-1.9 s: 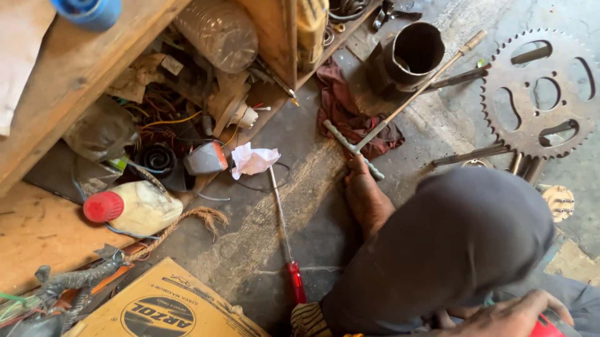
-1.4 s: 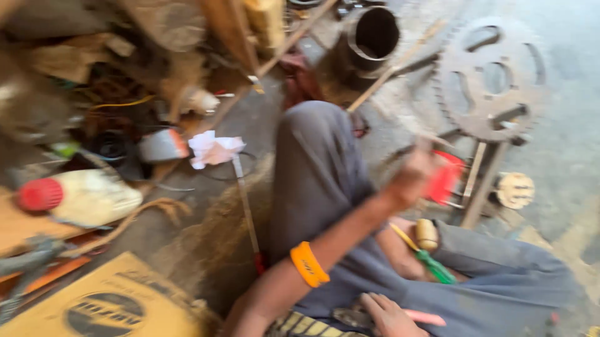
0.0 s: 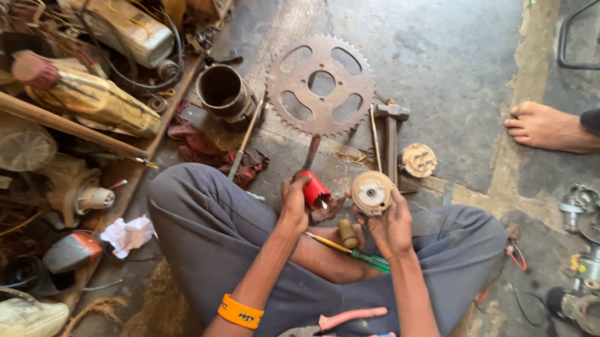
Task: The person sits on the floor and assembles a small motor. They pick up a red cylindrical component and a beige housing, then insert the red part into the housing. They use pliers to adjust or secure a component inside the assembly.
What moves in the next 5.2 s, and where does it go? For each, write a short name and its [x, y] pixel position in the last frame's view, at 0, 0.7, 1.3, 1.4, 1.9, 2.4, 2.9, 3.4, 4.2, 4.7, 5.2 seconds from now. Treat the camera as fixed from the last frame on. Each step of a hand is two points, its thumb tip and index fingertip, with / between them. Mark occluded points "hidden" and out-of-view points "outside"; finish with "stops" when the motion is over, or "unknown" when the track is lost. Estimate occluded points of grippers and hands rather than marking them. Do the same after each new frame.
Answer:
red cylindrical motor body: [313, 191] [318, 185] [324, 188] [327, 190] [327, 193] [327, 191] [327, 188] [329, 192] [296, 175] [292, 177] [299, 181]
beige round housing with bearing: [372, 193] [372, 193] [363, 193] [362, 195] [364, 197] [371, 199] [382, 200] [388, 198] [443, 195] [452, 199] [438, 195]
left hand: [306, 176]/[302, 177] [314, 168]/[308, 174] [319, 170]/[313, 175] [322, 170]/[315, 175] [323, 171]/[318, 175] [324, 173]/[322, 177] [321, 171]/[323, 176] [320, 171]/[328, 182] [281, 161]/[286, 166] [277, 162]/[281, 166] [285, 166]/[292, 164]
right hand: [395, 188]/[364, 181] [397, 198]/[366, 175] [384, 212]/[366, 177] [383, 212]/[365, 177] [384, 214]/[368, 178] [401, 197]/[363, 183] [415, 191]/[369, 185] [422, 189]/[377, 182] [473, 198]/[430, 195] [473, 202]/[440, 199] [469, 197]/[425, 192]

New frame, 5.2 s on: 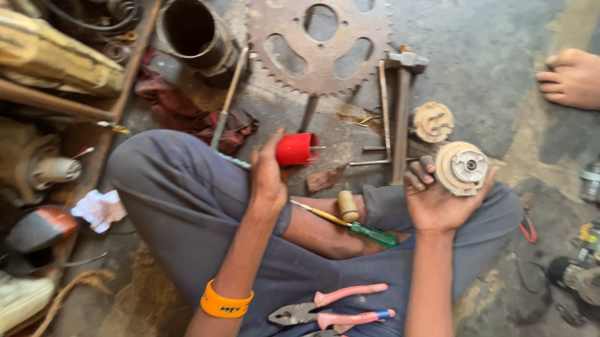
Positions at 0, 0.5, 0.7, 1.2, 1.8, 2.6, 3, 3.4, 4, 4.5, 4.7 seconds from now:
red cylindrical motor body: [295, 149] [308, 159] [311, 161] [313, 164] [280, 122] [295, 137] [296, 148] [319, 150] [322, 154] stops
beige round housing with bearing: [462, 168] [415, 165] [400, 168] [385, 173] [446, 159] [490, 154] [459, 153] [425, 155] [378, 168] [366, 169] [366, 171]
left hand: [278, 133]/[287, 128] [294, 137]/[306, 140] [296, 138]/[309, 145] [300, 139]/[309, 146] [272, 102]/[259, 108] [306, 117]/[290, 108] [309, 131]/[290, 124] [319, 130]/[314, 126] [323, 134]/[320, 138] [326, 138]/[321, 141] [328, 137]/[322, 140]
right hand: [501, 173]/[447, 166] [454, 166]/[406, 150] [433, 166]/[391, 149] [417, 172]/[377, 156] [486, 170]/[435, 148] [512, 165]/[475, 152] [495, 158]/[444, 148] [465, 156]/[413, 142] [381, 182]/[392, 142] [357, 194]/[381, 148] [358, 199]/[380, 150]

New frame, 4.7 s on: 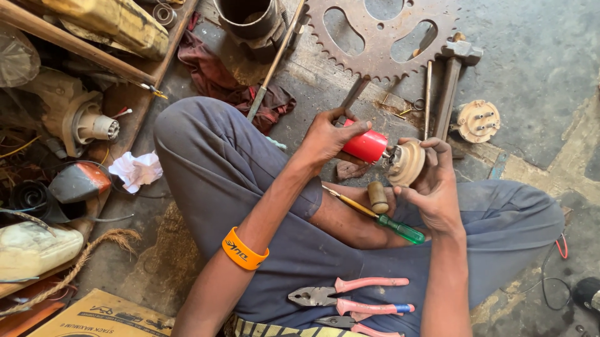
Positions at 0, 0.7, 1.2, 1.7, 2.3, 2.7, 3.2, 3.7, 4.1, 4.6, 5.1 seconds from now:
red cylindrical motor body: [364, 142] [368, 145] [360, 147] [357, 147] [364, 149] [375, 151] [372, 153] [378, 154] [382, 149] [380, 153] [375, 156]
beige round housing with bearing: [405, 163] [405, 163] [395, 165] [390, 171] [403, 163] [411, 170] [408, 169] [410, 170] [416, 171] [414, 172] [408, 174]
left hand: [369, 124]/[361, 127] [373, 127]/[366, 127] [364, 124]/[360, 127] [364, 123]/[370, 130] [366, 124]/[365, 131] [378, 135]/[374, 136] [380, 134]/[370, 138] [375, 134]/[374, 141] [375, 120]/[372, 154] [373, 127]/[370, 155] [377, 135]/[372, 151]
right hand: [393, 191]/[423, 144] [395, 187]/[418, 139] [373, 188]/[411, 142] [351, 188]/[406, 142] [392, 180]/[414, 142] [414, 180]/[418, 145] [399, 192]/[416, 145] [414, 178]/[412, 143] [443, 156]/[407, 146] [437, 157]/[405, 150] [417, 176]/[404, 146]

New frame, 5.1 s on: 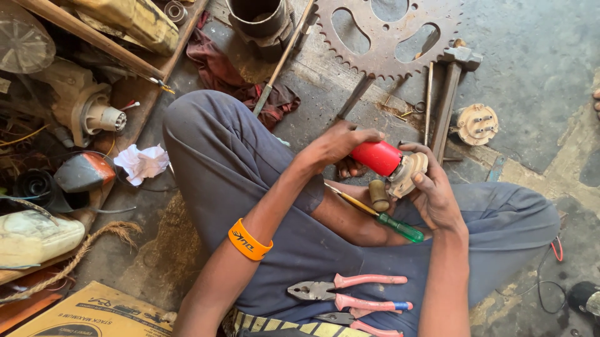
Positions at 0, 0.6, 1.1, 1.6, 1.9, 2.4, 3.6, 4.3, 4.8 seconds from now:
beige round housing with bearing: [408, 174] [406, 175] [397, 176] [394, 177] [394, 177] [393, 177] [389, 182] [394, 177] [401, 180]
left hand: [379, 134]/[372, 151] [379, 139]/[371, 135] [379, 141]/[370, 126] [376, 138]/[363, 137] [376, 142]/[362, 128] [373, 141]/[362, 131] [376, 149]/[364, 133] [376, 149]/[369, 143] [377, 167]/[378, 152]
right hand: [417, 175]/[404, 147] [407, 186]/[406, 147] [407, 183]/[400, 143] [400, 182]/[393, 145] [403, 178]/[393, 144] [403, 178]/[391, 147] [388, 187]/[387, 155] [386, 183]/[395, 151] [387, 189]/[404, 161]

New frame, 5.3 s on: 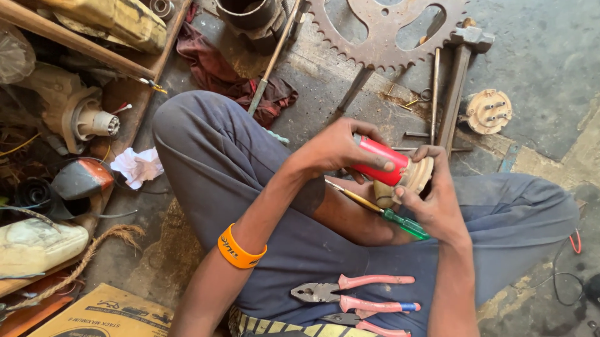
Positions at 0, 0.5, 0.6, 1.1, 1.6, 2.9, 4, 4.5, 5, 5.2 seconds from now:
red cylindrical motor body: [380, 161] [367, 192] [364, 199] [373, 216] [370, 226] [378, 224] [372, 220] [378, 226] stops
beige round housing with bearing: [414, 179] [410, 194] [401, 199] [404, 208] [399, 214] [395, 209] [399, 206] [411, 206] [417, 202] [465, 198]
left hand: [384, 164]/[383, 149] [382, 210]/[379, 181] [386, 227]/[381, 188] [389, 245]/[384, 191] [393, 250]/[377, 209] [399, 238]/[376, 201] [394, 235]/[375, 201] [398, 238]/[387, 210] [394, 236]/[383, 215] [395, 239]/[386, 218]
right hand: [395, 190]/[416, 159] [393, 214]/[403, 178] [391, 223]/[394, 185] [398, 241]/[396, 186] [385, 243]/[408, 208] [401, 231]/[405, 205] [405, 225]/[408, 201] [415, 221]/[412, 199] [425, 217]/[423, 193] [496, 208]/[473, 190]

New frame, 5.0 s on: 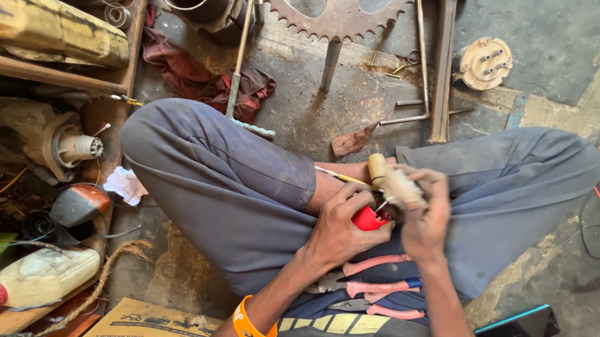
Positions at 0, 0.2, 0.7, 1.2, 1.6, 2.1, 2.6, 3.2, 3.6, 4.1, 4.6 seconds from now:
red cylindrical motor body: [368, 219] [370, 221] [365, 220] [342, 189] [335, 172] [337, 170] [324, 157] [349, 137] [345, 130] [345, 143] [348, 142]
beige round housing with bearing: [403, 190] [457, 177] [443, 225] [408, 239] [418, 231] stops
pink-handled combination pliers: [349, 279] [349, 279] [349, 279] [349, 279] [349, 279] [349, 279] [396, 281] [336, 284] stops
pink-handled needle-nose pliers: [369, 304] [369, 304] [369, 304] [369, 304] [369, 304] [369, 304] [369, 304] [369, 304] [369, 304] [469, 248] [400, 177]
left hand: [388, 226]/[373, 205] [389, 230]/[376, 208] [381, 224]/[382, 200] [343, 168]/[352, 151] [322, 145]/[344, 135] [324, 174]/[343, 125] [309, 149]/[336, 111] [337, 120]/[362, 97] [341, 124]/[356, 106] [346, 139]/[361, 119] [366, 160]/[361, 114]
right hand: [414, 204]/[414, 175] [494, 183]/[469, 164] [483, 217]/[425, 210] [410, 218]/[411, 215] [445, 231]/[463, 215] [394, 295]/[376, 249] [419, 301]/[395, 264] [400, 298]/[389, 271] outside/[380, 297] [482, 273]/[470, 240] [397, 195]/[391, 155]

